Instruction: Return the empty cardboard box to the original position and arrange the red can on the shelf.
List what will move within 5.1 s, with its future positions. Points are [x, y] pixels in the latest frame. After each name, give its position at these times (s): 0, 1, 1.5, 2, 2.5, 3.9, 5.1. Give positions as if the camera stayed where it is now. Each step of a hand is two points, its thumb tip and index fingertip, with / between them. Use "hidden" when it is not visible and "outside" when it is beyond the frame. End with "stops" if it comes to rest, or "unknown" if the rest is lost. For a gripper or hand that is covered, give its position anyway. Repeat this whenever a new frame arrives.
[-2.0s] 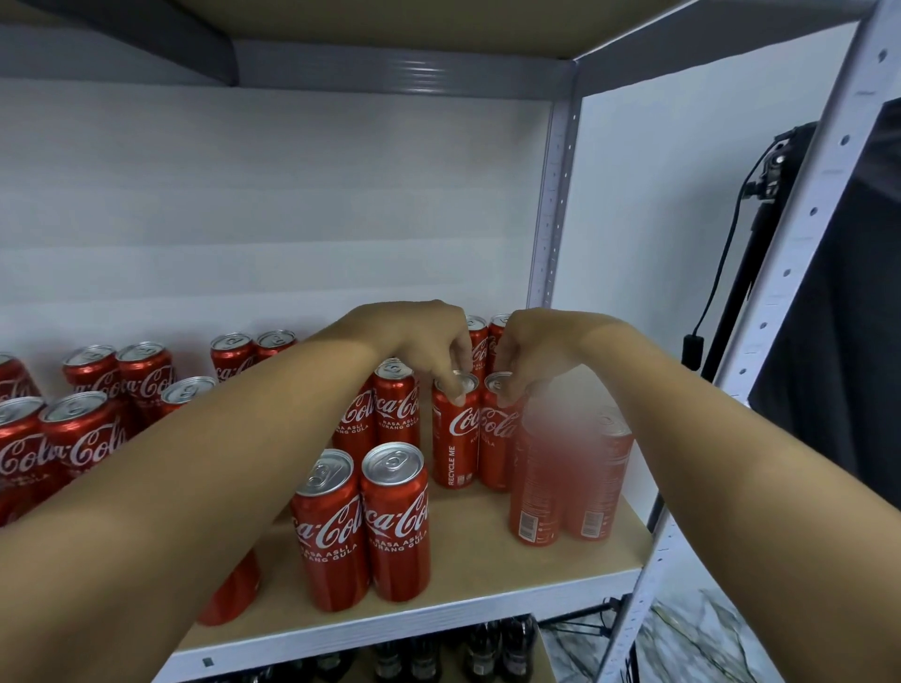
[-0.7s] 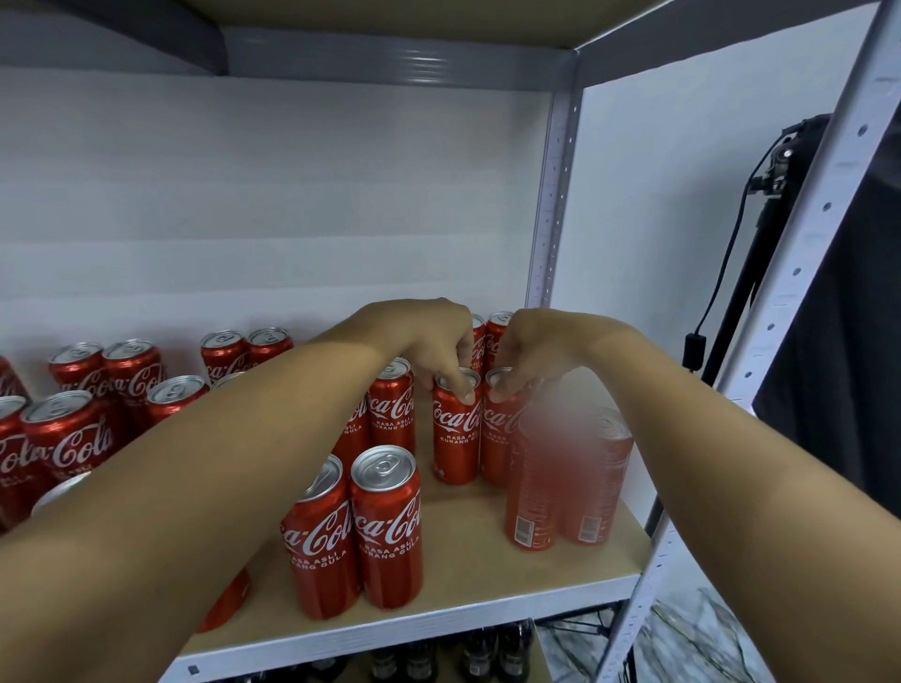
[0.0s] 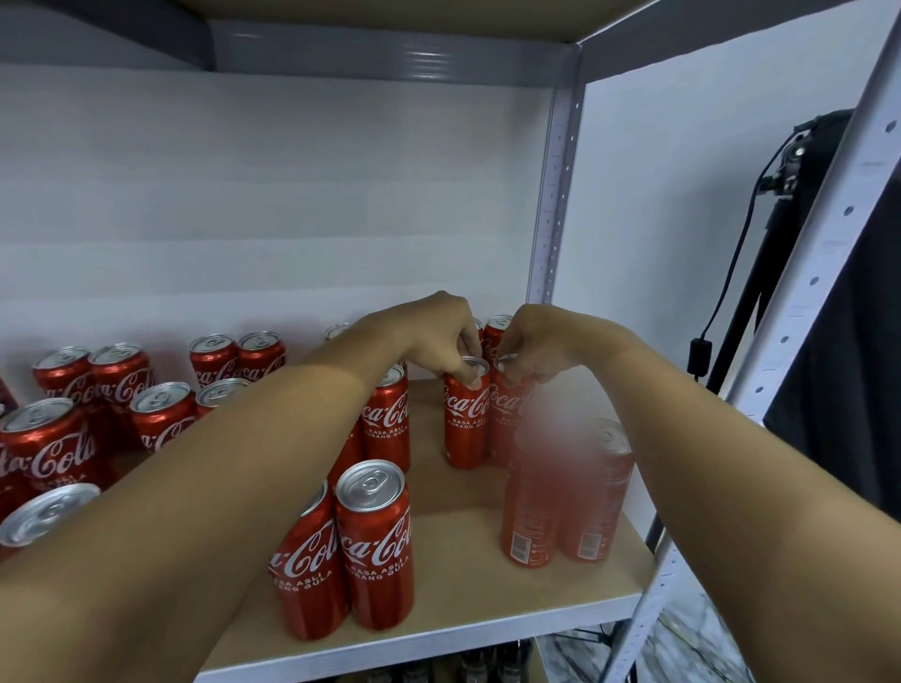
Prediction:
red Coca-Cola can: [466, 417] [476, 414] [471, 435] stops
red Coca-Cola can: [508, 414] [518, 403] [508, 452] stops
red Coca-Cola can: [532, 503] [532, 503] [532, 503] [533, 502] [528, 498] [523, 504] [516, 510]
red Coca-Cola can: [595, 494] [595, 494] [595, 494] [594, 498] [587, 492] [584, 503] [575, 502]
left hand: [480, 382]/[479, 356] [491, 379]/[492, 356] [535, 374]/[527, 355] [568, 461]/[517, 436] [564, 468]/[526, 432] [549, 490]/[549, 446] [537, 492]/[549, 454]
right hand: [505, 381]/[506, 372] [519, 380]/[511, 360] [572, 379]/[559, 375] [580, 445]/[600, 420] [576, 457]/[590, 410] [600, 484]/[566, 433] [576, 488]/[554, 435]

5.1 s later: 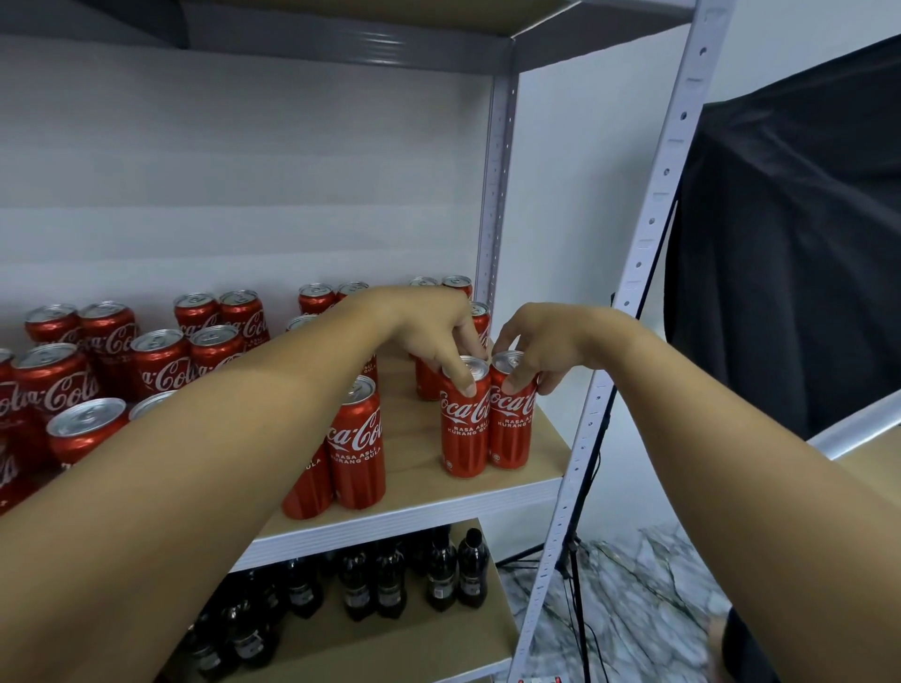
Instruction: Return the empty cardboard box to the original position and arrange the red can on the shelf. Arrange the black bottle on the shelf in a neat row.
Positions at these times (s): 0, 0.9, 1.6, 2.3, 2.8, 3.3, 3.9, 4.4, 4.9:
black Pepsi bottle: [441, 573] [441, 573] [441, 573] [441, 573] [439, 582] [439, 588] [446, 623] [445, 633] [445, 634]
black Pepsi bottle: [473, 569] [473, 569] [473, 569] [473, 569] [470, 576] [471, 582] [481, 617] stops
left hand: [477, 391]/[487, 369] [475, 392]/[486, 371] [486, 386]/[478, 372] [445, 564]/[446, 537] [451, 548]/[436, 547] [454, 552]/[430, 546] [463, 588]/[442, 581] [463, 595]/[449, 590] [464, 595]/[441, 591]
right hand: [507, 392]/[493, 359] [507, 396]/[496, 365] [509, 414]/[502, 351] [468, 553]/[475, 521] [465, 541]/[471, 528] [465, 550]/[472, 531] [474, 579]/[480, 562] [472, 589]/[481, 571] [473, 584]/[487, 573]

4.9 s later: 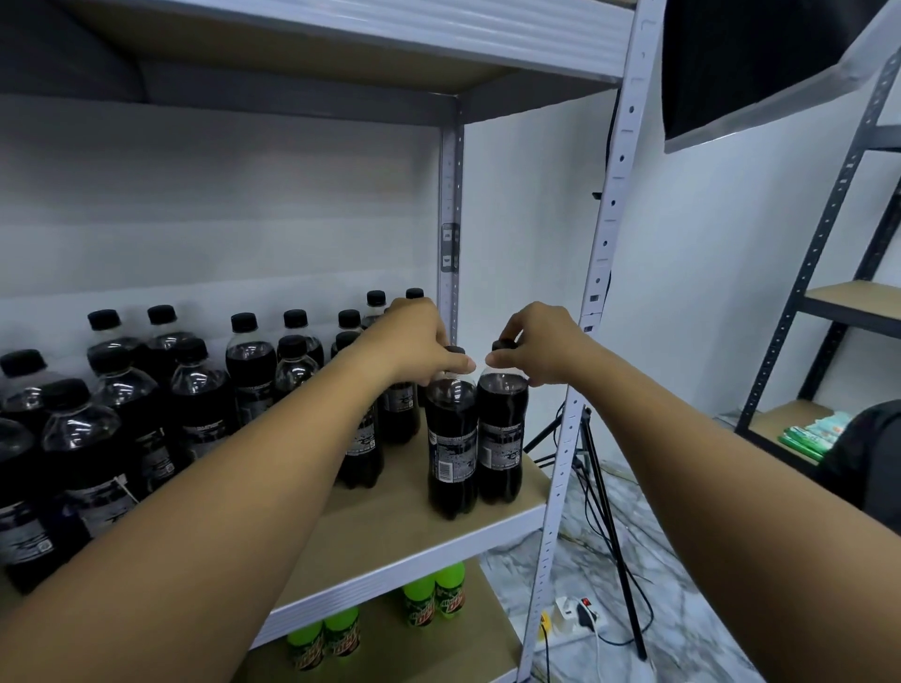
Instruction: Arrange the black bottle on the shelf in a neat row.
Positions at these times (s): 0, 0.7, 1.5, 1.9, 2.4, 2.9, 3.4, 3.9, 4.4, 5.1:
black Pepsi bottle: [452, 437] [442, 440] [437, 446] [434, 446] [433, 441] [431, 443] [429, 443] [414, 448] stops
black Pepsi bottle: [501, 425] [490, 429] [483, 429] [482, 431] [481, 427] [479, 429] [479, 428] [477, 419] stops
black Pepsi bottle: [316, 425] [316, 425] [316, 425] [316, 425] [316, 425] [316, 425] [316, 425] [316, 425] [316, 425] [236, 445]
black Pepsi bottle: [359, 430] [359, 430] [359, 430] [359, 430] [359, 430] [359, 430] [359, 430] [359, 430] [359, 430] [342, 422]
left hand: [476, 363]/[439, 372] [450, 368]/[449, 353] [463, 387]/[448, 354] [444, 397]/[441, 364] [448, 488]/[421, 435] [442, 491]/[420, 432] [439, 491]/[420, 430] [431, 492]/[404, 433] [286, 352]/[264, 325] [290, 364]/[283, 356]
right hand: [486, 359]/[502, 351] [488, 351]/[484, 352] [465, 360]/[478, 345] [474, 360]/[473, 348] [466, 477]/[481, 422] [465, 477]/[482, 420] [463, 479]/[481, 422] [462, 459]/[510, 404] [338, 308]/[353, 281] [327, 348]/[344, 337]

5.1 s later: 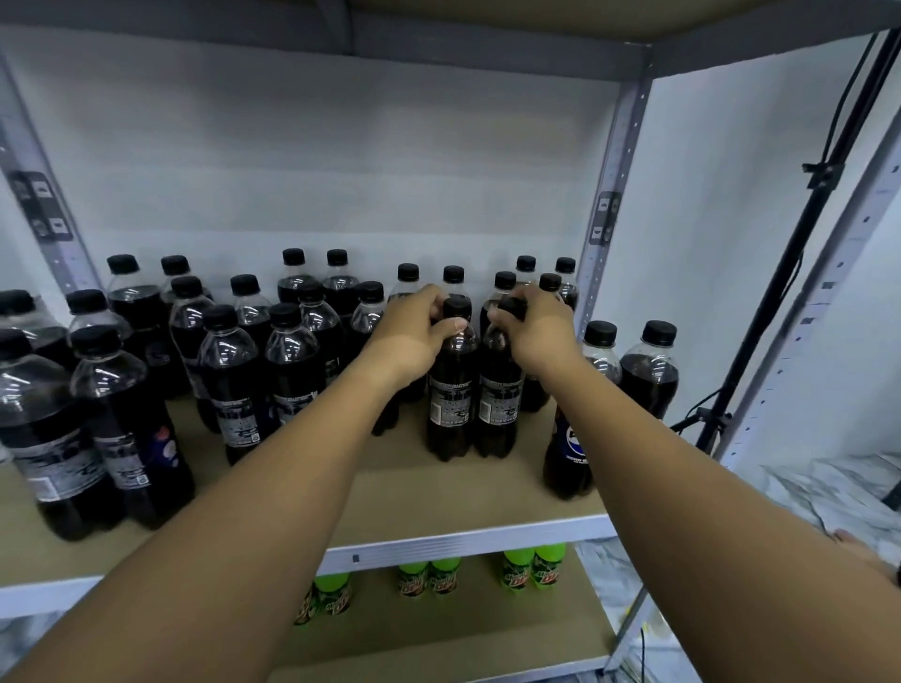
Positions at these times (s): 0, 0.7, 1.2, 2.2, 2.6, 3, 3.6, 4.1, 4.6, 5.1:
black Pepsi bottle: [452, 382] [405, 434] [406, 434] [402, 432] [403, 431] [405, 431] [405, 428] [402, 429] [403, 433] [418, 441]
black Pepsi bottle: [500, 380] [464, 429] stops
left hand: [460, 317]/[451, 308] [411, 355]/[407, 336] [412, 368]/[397, 331] [415, 395]/[396, 362] [411, 401]/[396, 359] [419, 400]/[397, 367] [413, 399]/[402, 363] [421, 406]/[413, 361] [425, 407]/[411, 363] [421, 332]/[412, 312]
right hand: [495, 306]/[507, 297] [446, 344]/[462, 335] [438, 380]/[483, 321] [452, 402]/[476, 351] [460, 402]/[475, 353] [457, 398]/[480, 345] [458, 402]/[471, 346] [444, 403]/[456, 357] [445, 403]/[459, 364] [455, 363]/[486, 303]

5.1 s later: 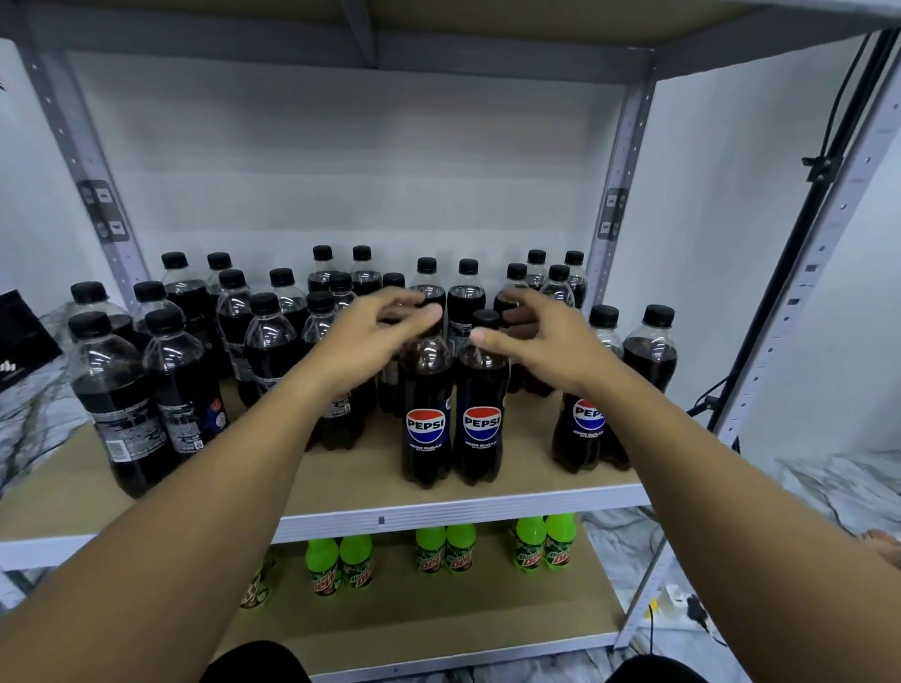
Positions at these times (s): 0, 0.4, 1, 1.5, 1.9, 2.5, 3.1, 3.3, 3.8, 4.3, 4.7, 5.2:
black Pepsi bottle: [512, 299] [512, 299] [524, 314] [523, 319] [526, 322] [528, 326] [529, 332] [532, 334] [559, 342] stops
black Pepsi bottle: [556, 299] [556, 299] [557, 318] [559, 322] [561, 326] [564, 329] [566, 335] [569, 334] [605, 326] stops
left hand: [442, 309]/[434, 295] [510, 253]/[501, 238] [535, 277]/[509, 271] [541, 280]/[513, 271] [546, 279]/[521, 272] [547, 281]/[522, 273] [544, 290]/[523, 282] [551, 289]/[530, 281] [583, 294]/[561, 283] [589, 292]/[564, 280] [587, 297]/[566, 284] [588, 267]/[560, 267]
right hand: [472, 337]/[500, 287] [556, 256]/[568, 242] [547, 274]/[562, 271] [545, 277]/[565, 278] [553, 282]/[566, 278] [551, 280]/[574, 281] [561, 286]/[575, 284] [565, 282]/[585, 289] [598, 287]/[615, 292] [607, 290]/[618, 291] [604, 291]/[616, 291] [594, 265]/[610, 269]

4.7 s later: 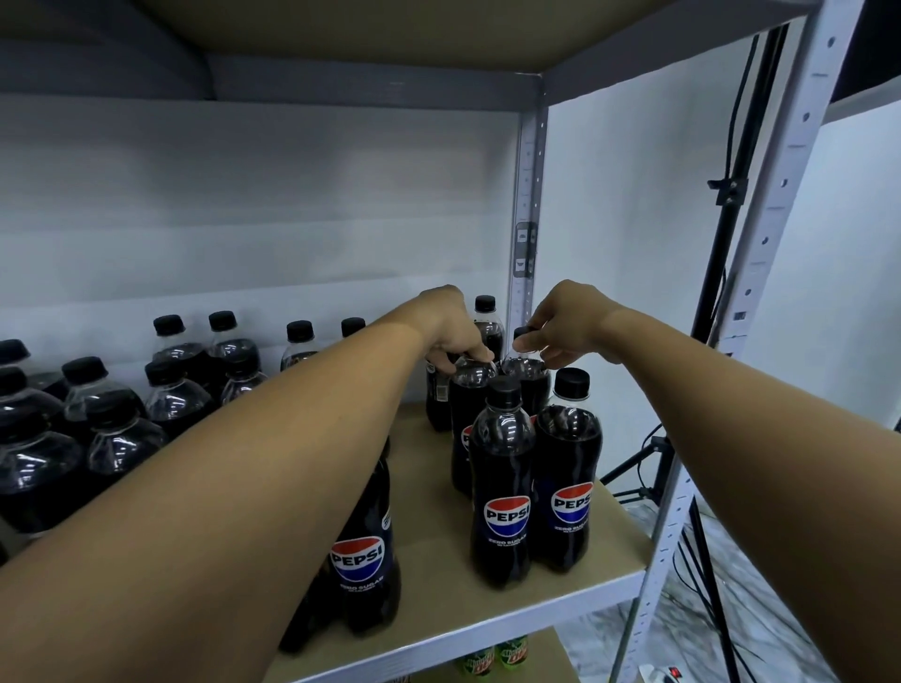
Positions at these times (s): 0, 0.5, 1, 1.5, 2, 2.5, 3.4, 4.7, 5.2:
black Pepsi bottle: [441, 387] [441, 387] [441, 387] [440, 362] [440, 364] [440, 366] [437, 367] [451, 367] [451, 368]
black Pepsi bottle: [487, 332] [487, 332] [487, 332] [475, 324] [475, 325] [471, 325] [467, 323] [486, 326] [484, 329]
left hand: [493, 358]/[469, 341] [488, 323]/[460, 323] [448, 295]/[418, 287] [445, 307]/[428, 305] [447, 311]/[433, 307] [443, 318]/[439, 312] [448, 315]/[445, 311] [464, 318]/[452, 318] [464, 321]/[452, 320]
right hand: [512, 347]/[528, 344] [495, 319]/[518, 320] [482, 294]/[496, 285] [477, 310]/[486, 308] [479, 309]/[490, 310] [479, 312]/[485, 310] [477, 311]/[478, 306] [491, 309]/[496, 309] [489, 312]/[494, 306]

